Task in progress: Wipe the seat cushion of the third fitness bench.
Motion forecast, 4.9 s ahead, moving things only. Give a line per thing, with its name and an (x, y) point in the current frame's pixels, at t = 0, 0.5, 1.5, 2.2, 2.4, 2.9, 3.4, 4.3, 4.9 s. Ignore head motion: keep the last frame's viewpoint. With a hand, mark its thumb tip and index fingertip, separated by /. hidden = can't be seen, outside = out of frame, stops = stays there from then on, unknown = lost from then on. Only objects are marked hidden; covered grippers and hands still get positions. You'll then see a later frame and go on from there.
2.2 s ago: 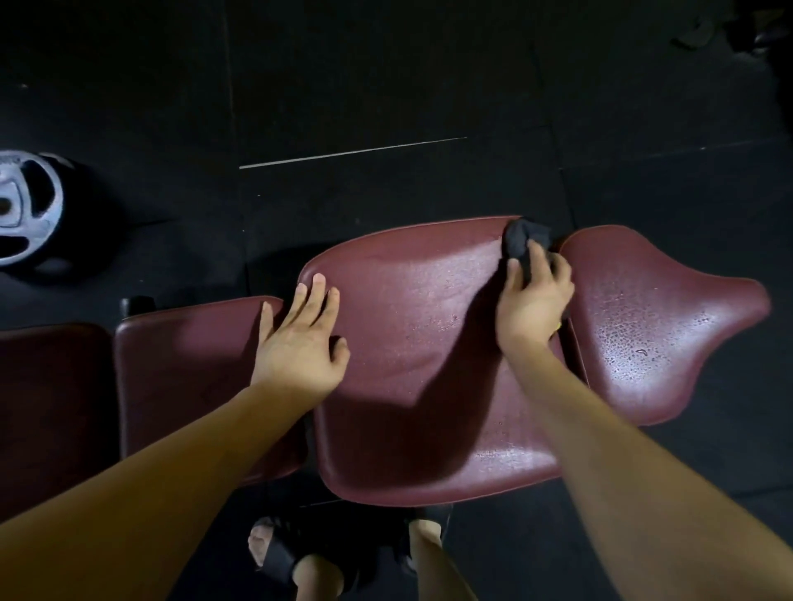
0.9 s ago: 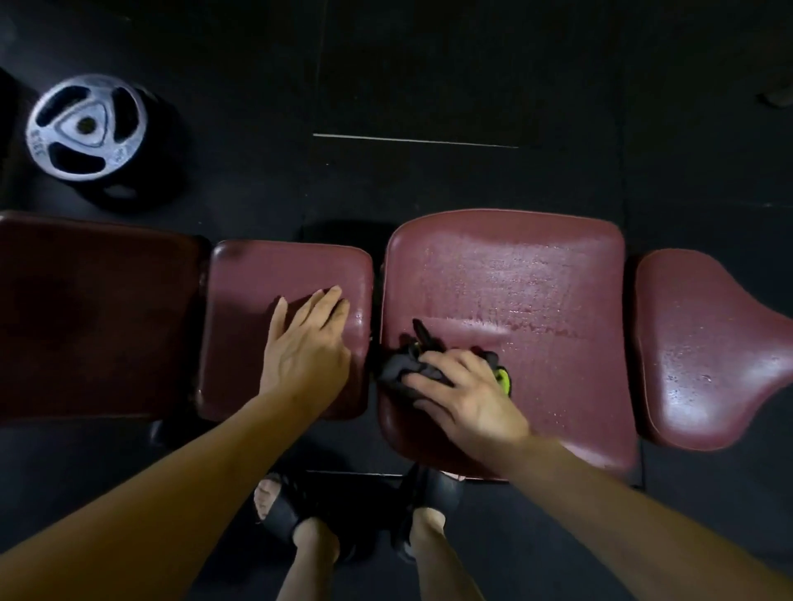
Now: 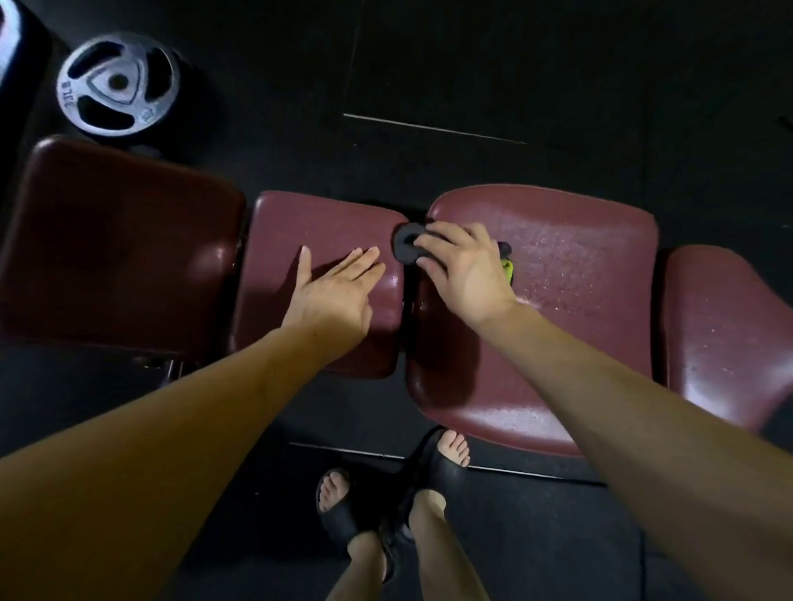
dark gray and lime green towel: (431, 248) (424, 346) (486, 392) (647, 398) (586, 385) (644, 380) (620, 343) (529, 296) (489, 267)
left hand: (362, 291)/(379, 256) (349, 344)/(369, 305) (384, 391)/(397, 349) (479, 413)/(489, 368) (481, 401)/(485, 358) (481, 406)/(485, 368) (456, 377)/(457, 345) stops
right hand: (424, 255)/(423, 239) (417, 358)/(411, 340) (484, 410)/(484, 388) (641, 414)/(646, 396) (574, 392)/(575, 375) (638, 392)/(645, 374) (613, 362)/(619, 343) (516, 303)/(519, 285) (478, 284)/(482, 260)

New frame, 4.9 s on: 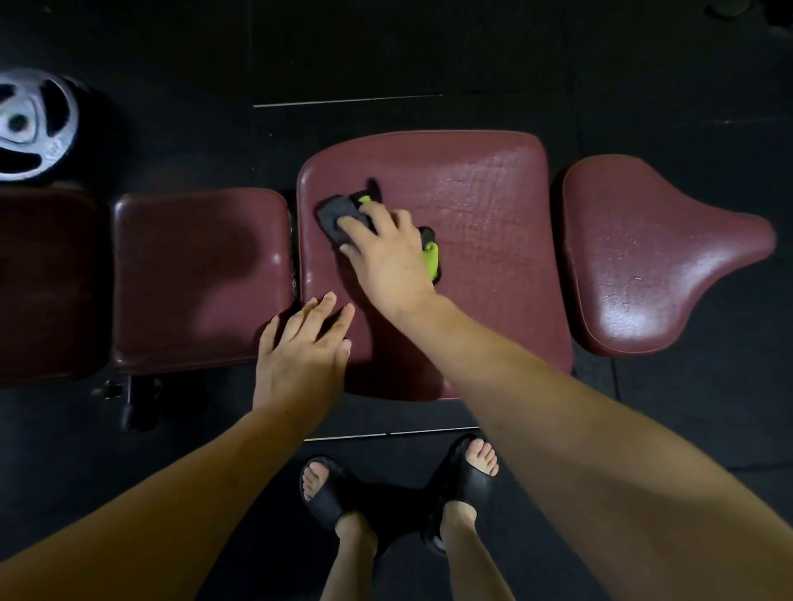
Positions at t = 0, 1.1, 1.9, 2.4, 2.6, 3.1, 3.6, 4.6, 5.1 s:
dark gray and lime green towel: (359, 223) (387, 222) (342, 345) (487, 289) (565, 242) (604, 148) (592, 203) (630, 244) (676, 213)
left hand: (339, 340)/(343, 308) (295, 348)/(301, 318) (255, 380)/(268, 343) (414, 361)/(422, 323) (495, 338)/(499, 299) (533, 251)/(536, 208) (525, 255)/(534, 211) (548, 236)/(550, 200) (540, 232)/(547, 187)
right hand: (351, 243)/(351, 218) (371, 244)/(378, 218) (339, 365)/(333, 341) (493, 310)/(489, 286) (573, 263)/(570, 239) (609, 164)/(605, 144) (597, 214)/(586, 199) (635, 257)/(625, 241) (671, 231)/(673, 210)

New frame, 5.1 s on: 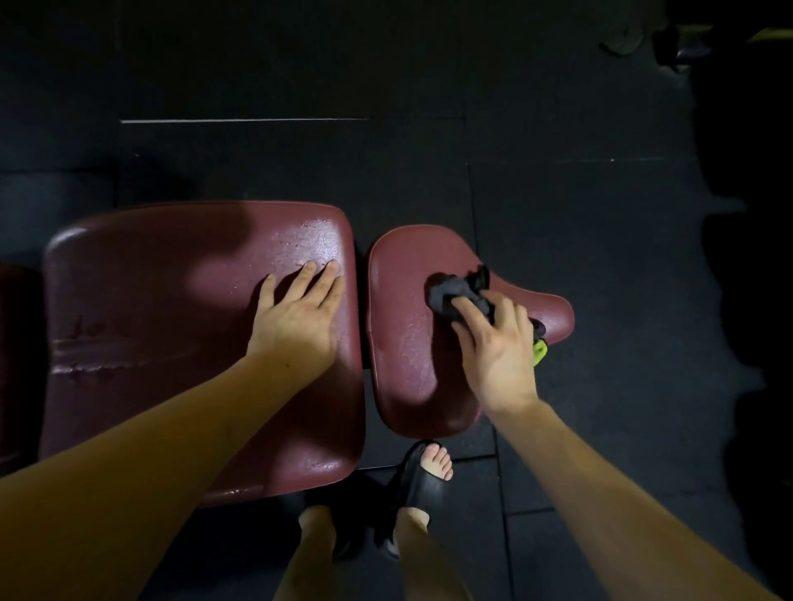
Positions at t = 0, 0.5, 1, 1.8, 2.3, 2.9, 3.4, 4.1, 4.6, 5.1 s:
dark gray and lime green towel: (466, 299) (402, 352) (386, 362) (418, 380) (425, 385) (468, 312) (428, 285) (374, 260) (425, 322) (429, 400)
left hand: (326, 316)/(338, 266) (317, 340)/(331, 292) (307, 375)/(319, 331) (342, 392)/(357, 344) (375, 377)/(389, 328) (380, 373)/(388, 329) (341, 377)/(352, 332) (319, 395)/(334, 354) (321, 396)/(335, 358) (362, 387)/(371, 347)
right hand: (461, 317)/(464, 295) (398, 374)/(391, 353) (390, 382)/(377, 366) (422, 394)/(413, 378) (431, 405)/(424, 383) (466, 332)/(467, 310) (419, 298)/(421, 280) (371, 267)/(369, 250) (427, 337)/(419, 319) (440, 420)/(425, 402)

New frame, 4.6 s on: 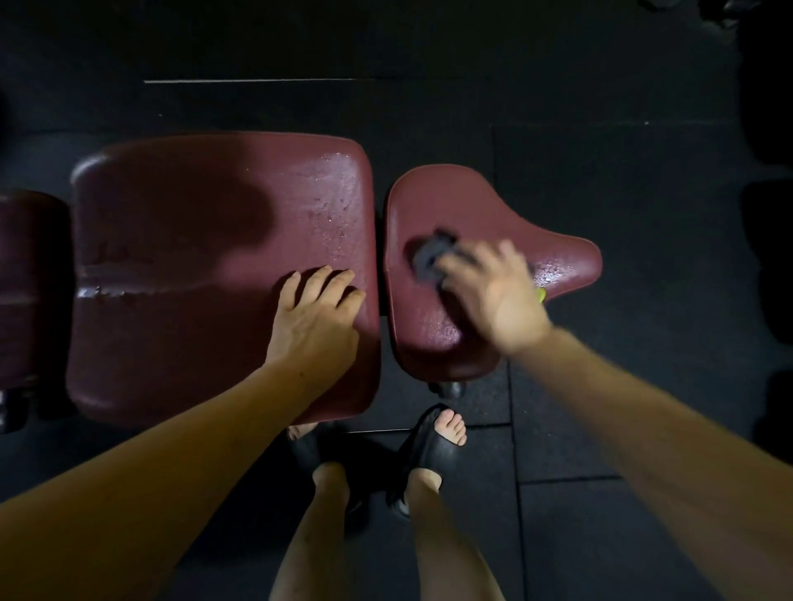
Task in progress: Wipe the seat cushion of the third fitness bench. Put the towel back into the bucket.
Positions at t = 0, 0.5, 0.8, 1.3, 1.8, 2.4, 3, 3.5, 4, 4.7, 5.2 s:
dark gray and lime green towel: (446, 259) (447, 342) (570, 225) (499, 293) (556, 280) hidden hidden hidden hidden hidden hidden
left hand: (337, 331)/(352, 296) (379, 324)/(389, 286) (408, 312)/(416, 274) (414, 331)/(423, 291) (396, 317)/(415, 275) unknown
right hand: (448, 273)/(440, 256) (458, 362)/(443, 343) (569, 245)/(573, 226) (503, 320)/(500, 295) (552, 294)/(556, 270) unknown

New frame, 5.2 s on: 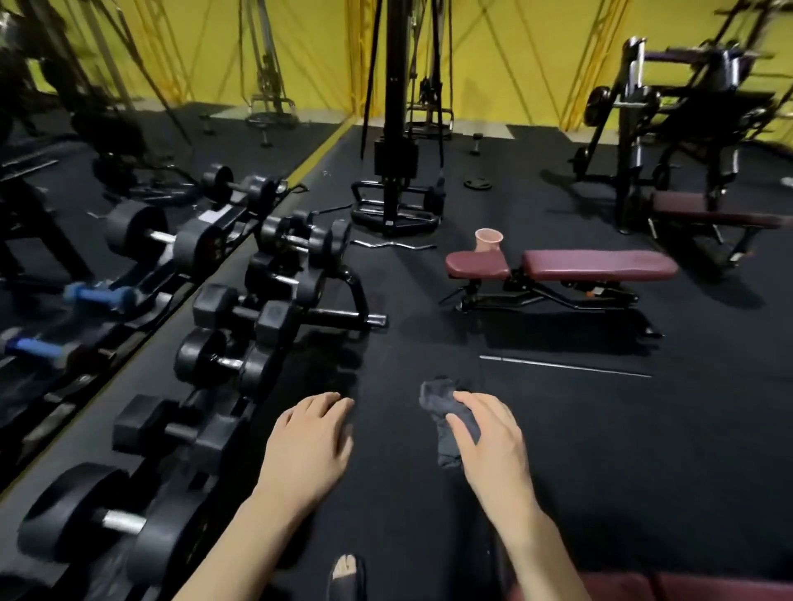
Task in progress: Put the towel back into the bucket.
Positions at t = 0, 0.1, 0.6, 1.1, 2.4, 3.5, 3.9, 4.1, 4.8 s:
dark gray and lime green towel: (446, 413) (447, 356) (461, 229) (435, 164) (472, 152) (485, 184) (481, 214) (480, 222) (481, 222)
left hand: (346, 433)/(349, 414) (359, 366)/(362, 352) (409, 225)/(411, 221) (403, 174)/(401, 173) (457, 153)/(459, 154) (488, 182)/(488, 183) (482, 213)/(484, 213) (479, 221)/(480, 221) (480, 218)/(483, 219)
right hand: (452, 419)/(455, 398) (454, 359)/(458, 342) (466, 232)/(470, 221) (439, 164)/(440, 158) (474, 153)/(478, 151) (488, 187)/(488, 185) (484, 216)/(484, 215) (484, 223)/(484, 222) (480, 224)/(483, 225)

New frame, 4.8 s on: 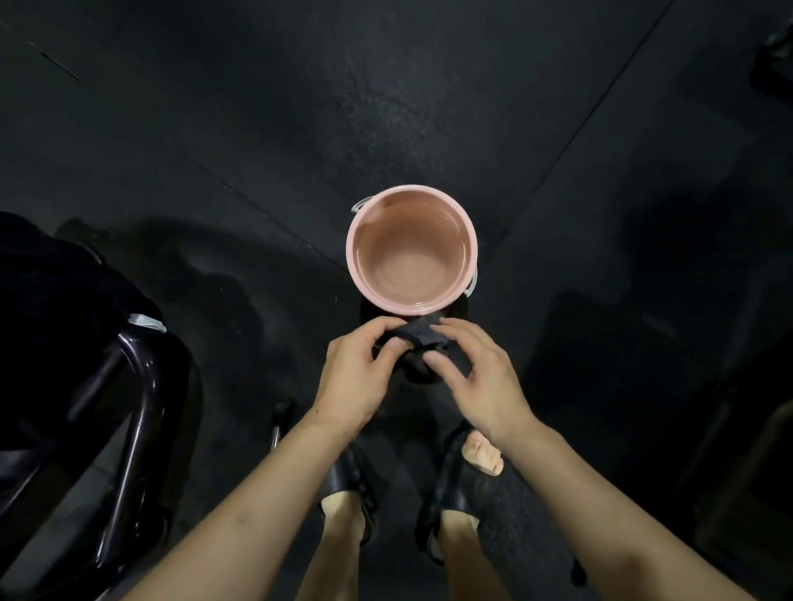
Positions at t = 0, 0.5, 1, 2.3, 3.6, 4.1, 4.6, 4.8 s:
dark gray and lime green towel: (420, 340) (436, 357) (413, 378) (408, 304) (419, 332) (404, 329) (379, 319) (385, 325)
left hand: (401, 337)/(414, 326) (408, 331)/(414, 342) (377, 335)/(393, 340) (384, 281)/(386, 275) (398, 342)/(396, 322) (377, 346)/(389, 314) (365, 316)/(366, 311) (370, 328)/(367, 309)
right hand: (429, 355)/(433, 329) (456, 325)/(460, 352) (434, 378)/(427, 344) (430, 286)/(431, 277) (419, 359)/(431, 325) (431, 353)/(426, 318) (425, 335)/(425, 338) (421, 320)/(413, 311)

